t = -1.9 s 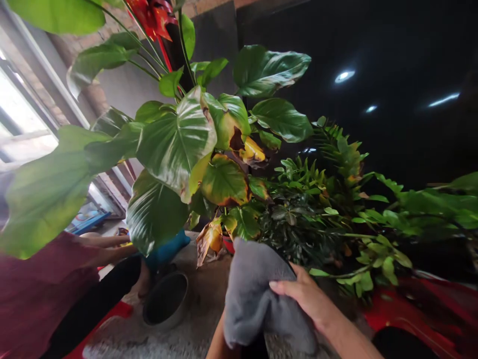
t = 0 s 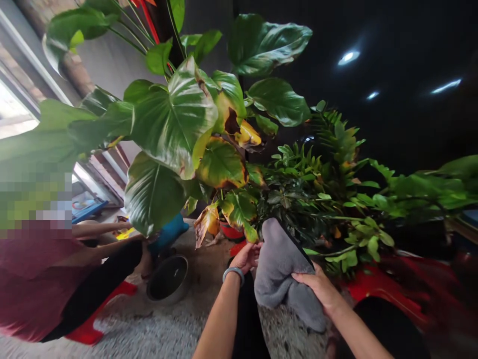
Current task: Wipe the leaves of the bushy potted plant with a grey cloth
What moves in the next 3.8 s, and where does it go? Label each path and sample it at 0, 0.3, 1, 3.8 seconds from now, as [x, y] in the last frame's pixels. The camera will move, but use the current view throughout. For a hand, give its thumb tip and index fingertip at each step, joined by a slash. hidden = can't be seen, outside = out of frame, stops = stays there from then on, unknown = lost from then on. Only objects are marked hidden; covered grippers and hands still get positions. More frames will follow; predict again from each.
grey cloth: [284, 271] [281, 268] [299, 258] [276, 253]
right hand: [291, 272]/[289, 263] [283, 264]/[282, 254] [302, 267]/[306, 259] [275, 251]/[284, 258]

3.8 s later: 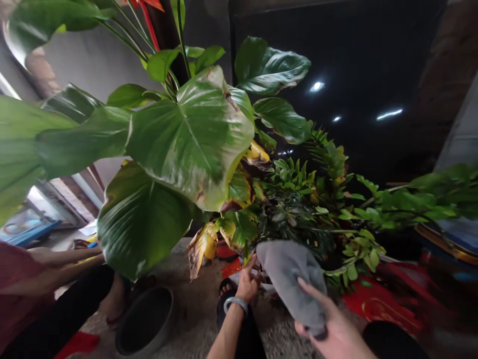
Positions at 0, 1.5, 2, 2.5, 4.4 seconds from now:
grey cloth: [293, 279] [274, 293] [277, 298] hidden [351, 221]
right hand: [293, 278]/[301, 284] [275, 279]/[282, 289] [276, 287]/[286, 297] unknown

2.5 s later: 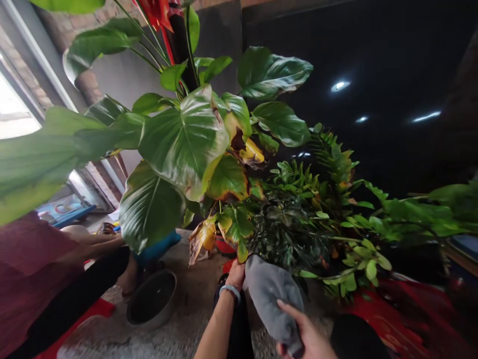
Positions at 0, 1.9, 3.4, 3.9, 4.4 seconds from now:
grey cloth: hidden [345, 227] [305, 272] [285, 281] [271, 280]
left hand: [255, 263]/[255, 261] [257, 259]/[254, 246] [256, 263]/[253, 258] [254, 262]/[251, 256] [247, 261]/[246, 251]

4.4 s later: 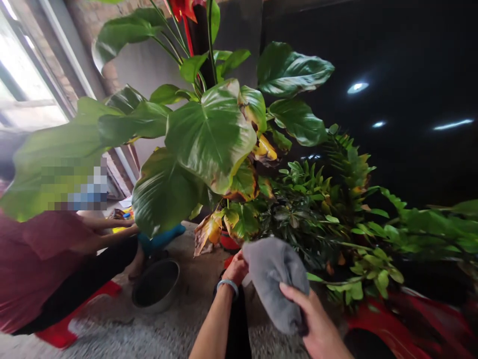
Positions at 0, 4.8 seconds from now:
grey cloth: [276, 279] [344, 302]
right hand: [281, 283]/[280, 277] [342, 302]/[353, 307]

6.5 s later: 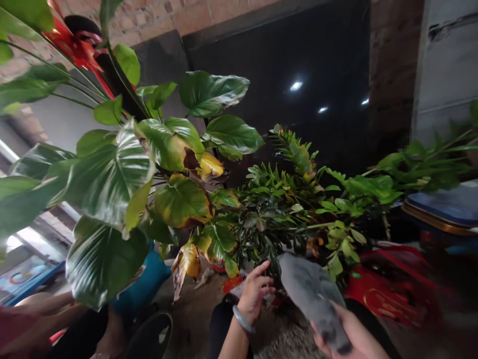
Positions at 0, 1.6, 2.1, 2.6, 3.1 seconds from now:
grey cloth: [312, 293] [297, 304] [295, 296] [289, 259] [302, 236]
left hand: [272, 278]/[269, 261] [266, 288]/[266, 280] [267, 288]/[267, 277] stops
right hand: [311, 289]/[323, 298] [298, 300]/[311, 309] [297, 289]/[311, 301] [290, 264]/[301, 272] [300, 250]/[310, 253]

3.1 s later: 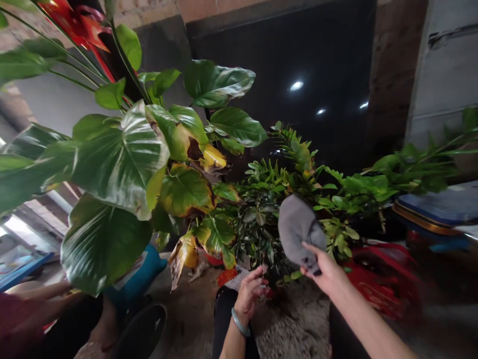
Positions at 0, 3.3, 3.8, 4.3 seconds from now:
grey cloth: [301, 231] [254, 253] [262, 251] [263, 266]
left hand: [264, 280]/[262, 269] [241, 254]/[240, 257] unknown
right hand: [298, 245]/[307, 247] [260, 269]/[261, 252] [268, 260]/[269, 246] [270, 271]/[270, 256]

